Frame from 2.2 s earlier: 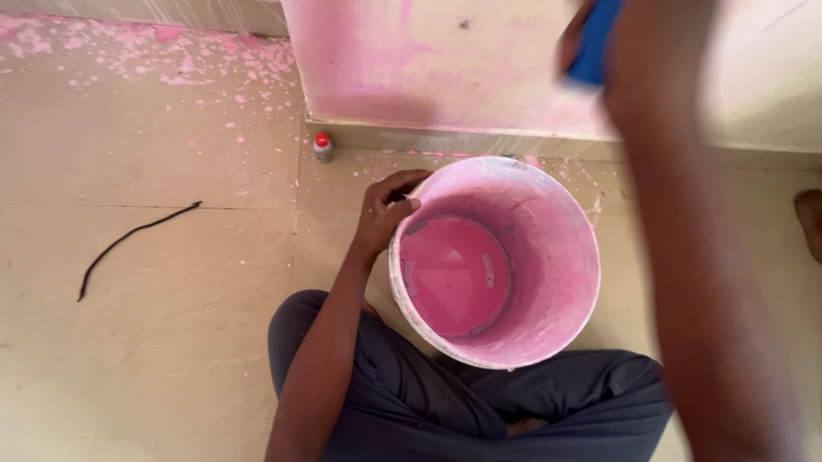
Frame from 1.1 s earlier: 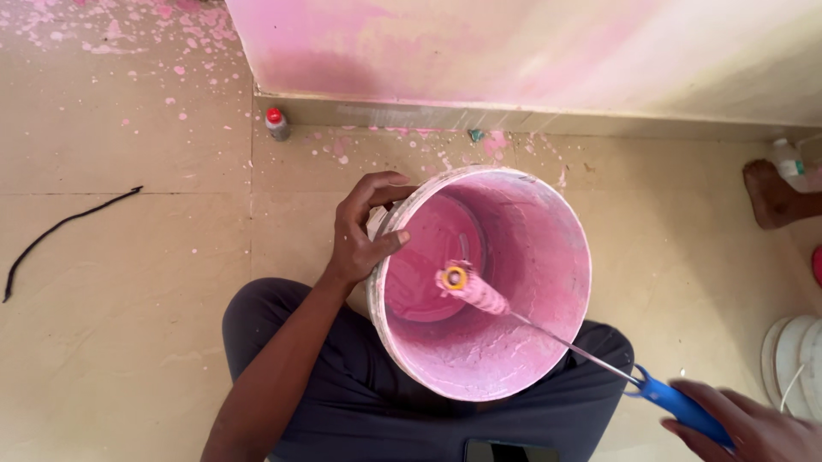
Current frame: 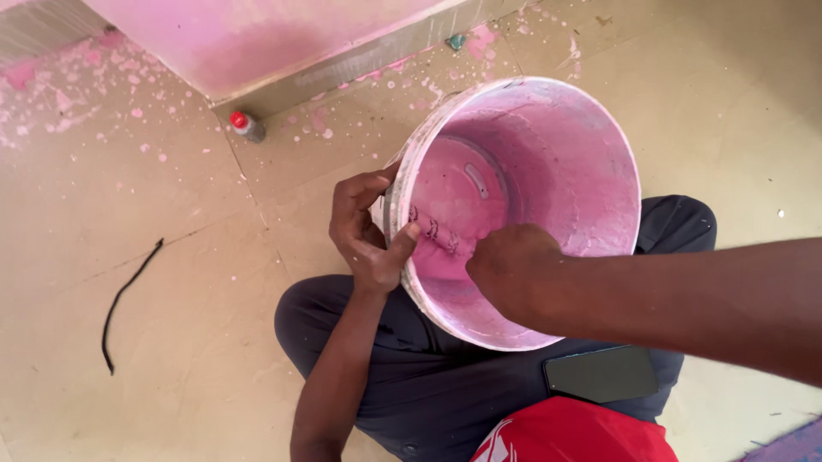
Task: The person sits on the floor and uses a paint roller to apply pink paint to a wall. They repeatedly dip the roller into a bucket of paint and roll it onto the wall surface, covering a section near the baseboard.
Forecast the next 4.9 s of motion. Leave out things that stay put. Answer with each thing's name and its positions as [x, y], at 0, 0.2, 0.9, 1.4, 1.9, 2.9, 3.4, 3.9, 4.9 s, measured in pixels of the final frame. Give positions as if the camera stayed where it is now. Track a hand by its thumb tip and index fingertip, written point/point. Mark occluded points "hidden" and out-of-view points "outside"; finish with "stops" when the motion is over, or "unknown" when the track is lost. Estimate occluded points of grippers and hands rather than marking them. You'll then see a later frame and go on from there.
paint roller with blue handle: [460, 249] [477, 252] [587, 213] [558, 197] [526, 20] hidden outside [372, 76] [353, 29]
white bucket of pink paint: [514, 213] [510, 210] [480, 183] [466, 180] [466, 183] [469, 186] [479, 204] [490, 201] [490, 209]
left hand: [417, 219]/[379, 179] [408, 211]/[366, 162] [371, 166]/[335, 123] [356, 163]/[335, 120] [358, 155]/[352, 111] [354, 151]/[363, 104] [370, 166]/[379, 119] [380, 173]/[387, 127] [383, 173]/[390, 122]
right hand: [523, 286]/[512, 281] [524, 257]/[516, 256] [649, 270]/[652, 215] [622, 247]/[623, 215] [534, 100]/[522, 80] unknown

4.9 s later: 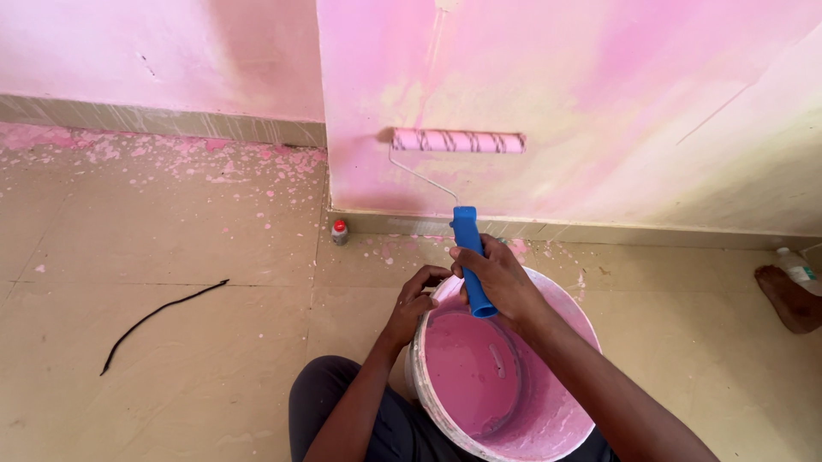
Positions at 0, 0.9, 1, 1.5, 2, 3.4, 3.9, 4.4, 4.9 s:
paint roller with blue handle: [464, 216] [514, 97] [525, 68] [547, 1] [500, 148] [595, 24] [536, 172] [589, 90] [608, 55]
white bucket of pink paint: [501, 368] [508, 353] [509, 354] [510, 353] [503, 358] [514, 356] [510, 353] [512, 348] [513, 345]
left hand: [431, 306]/[449, 275] [432, 304]/[447, 274] [432, 305]/[448, 278] [431, 305]/[449, 278] [430, 307]/[449, 277] [422, 301]/[439, 276] [412, 294]/[429, 272] stops
right hand: [453, 251]/[456, 251] [496, 145]/[493, 126] [503, 112]/[502, 102] outside [487, 180]/[480, 185] outside [528, 196]/[518, 208] [580, 117]/[555, 132] [596, 83]/[572, 95]

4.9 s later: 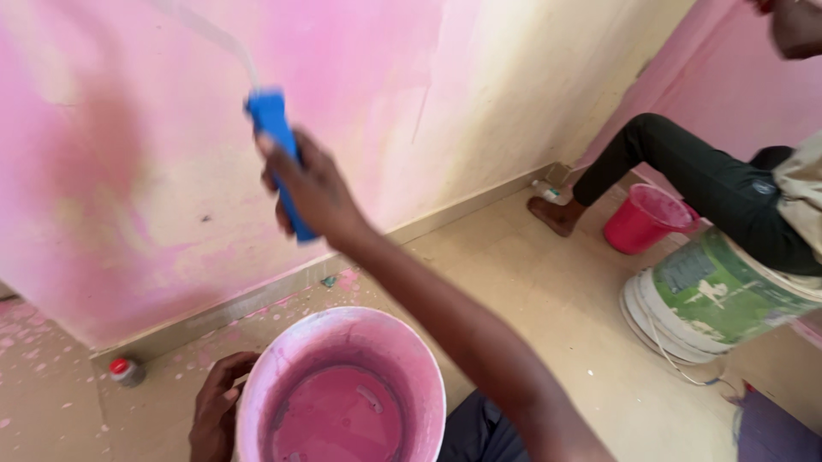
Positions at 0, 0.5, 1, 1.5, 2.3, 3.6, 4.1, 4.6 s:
paint roller with blue handle: [266, 109] [295, 245] [292, 33] [284, 186] [270, 131] outside [266, 245] [257, 216]
left hand: [230, 394]/[250, 355] [234, 390]/[250, 357] [231, 380]/[245, 351] [257, 342]/[268, 327] [285, 161]/[301, 180] [254, 35]/[279, 73] [278, 269]/[299, 282] [274, 241]/[295, 260]
right hand: [262, 138]/[263, 149] [293, 264]/[295, 265] [283, 56]/[280, 72] [289, 217]/[285, 225] [335, 374]/[327, 360] [339, 360]/[335, 345] [336, 371]/[331, 360] [335, 369]/[328, 355]

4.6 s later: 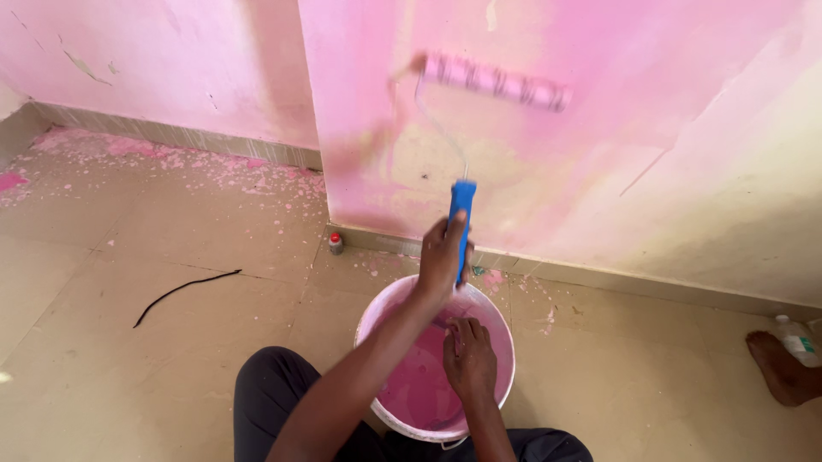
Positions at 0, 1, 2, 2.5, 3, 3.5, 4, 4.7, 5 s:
paint roller with blue handle: [462, 190] [400, 143] [332, 80] [344, 251] [351, 224] [359, 206] [362, 257] [340, 240] [335, 266]
left hand: [463, 213]/[469, 235] [396, 168]/[416, 185] [323, 104]/[344, 129] [338, 265]/[346, 281] [347, 242]/[355, 259] [355, 227]/[364, 245] [367, 277]/[371, 287] [346, 260]/[345, 265] [341, 277]/[335, 295]
right hand: [449, 334]/[450, 321] [447, 331]/[447, 322] [459, 327]/[459, 317] [462, 330]/[460, 318] [469, 330]/[467, 319] stops

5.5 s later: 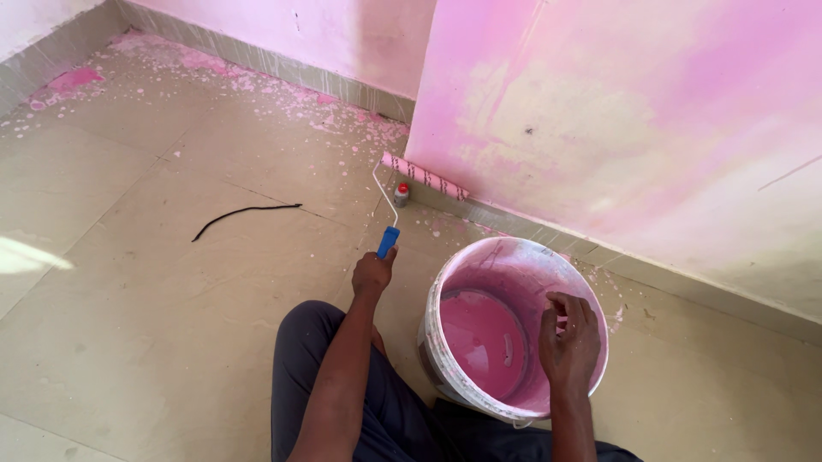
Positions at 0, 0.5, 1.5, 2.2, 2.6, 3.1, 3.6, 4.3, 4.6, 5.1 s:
paint roller with blue handle: [392, 232] [393, 233] [426, 204] [414, 239] [438, 205] [484, 115] [436, 204] [520, 28] [497, 79] [456, 173]
left hand: [399, 243]/[380, 262] [399, 243]/[389, 265] [431, 222]/[424, 241] [418, 255]/[408, 277] [441, 225]/[433, 242] [486, 140]/[475, 160] [440, 218]/[434, 236] [521, 59]/[498, 96] [499, 107]/[482, 136] [459, 193]/[450, 214]
right hand: [551, 309]/[549, 298] [552, 310]/[550, 298] [551, 311]/[551, 298] [546, 308]/[547, 298] [543, 308]/[545, 298] [548, 256]/[556, 239] [520, 258]/[536, 238] [532, 255]/[542, 243] stops

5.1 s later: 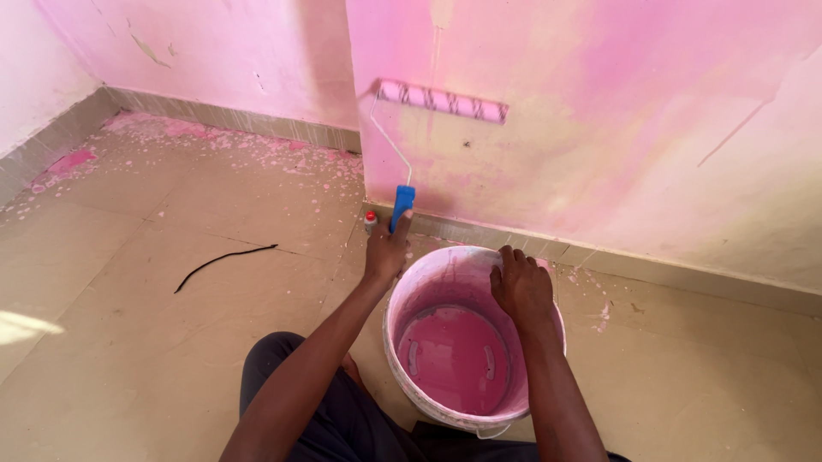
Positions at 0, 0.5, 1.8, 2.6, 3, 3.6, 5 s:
paint roller with blue handle: [405, 194] [437, 33] [432, 43] [379, 242] [379, 261] [381, 178] [396, 179]
left hand: [408, 213]/[407, 234] [447, 64]/[440, 97] [441, 70]/[435, 104] [384, 252]/[379, 274] [383, 269]/[380, 291] [383, 197]/[384, 221] [398, 202]/[395, 215]
right hand: [497, 268]/[506, 256] [497, 269]/[506, 257] [496, 269]/[506, 258] [498, 272]/[507, 258] [501, 271]/[510, 261] [500, 269]/[508, 257] [475, 255]/[483, 239]

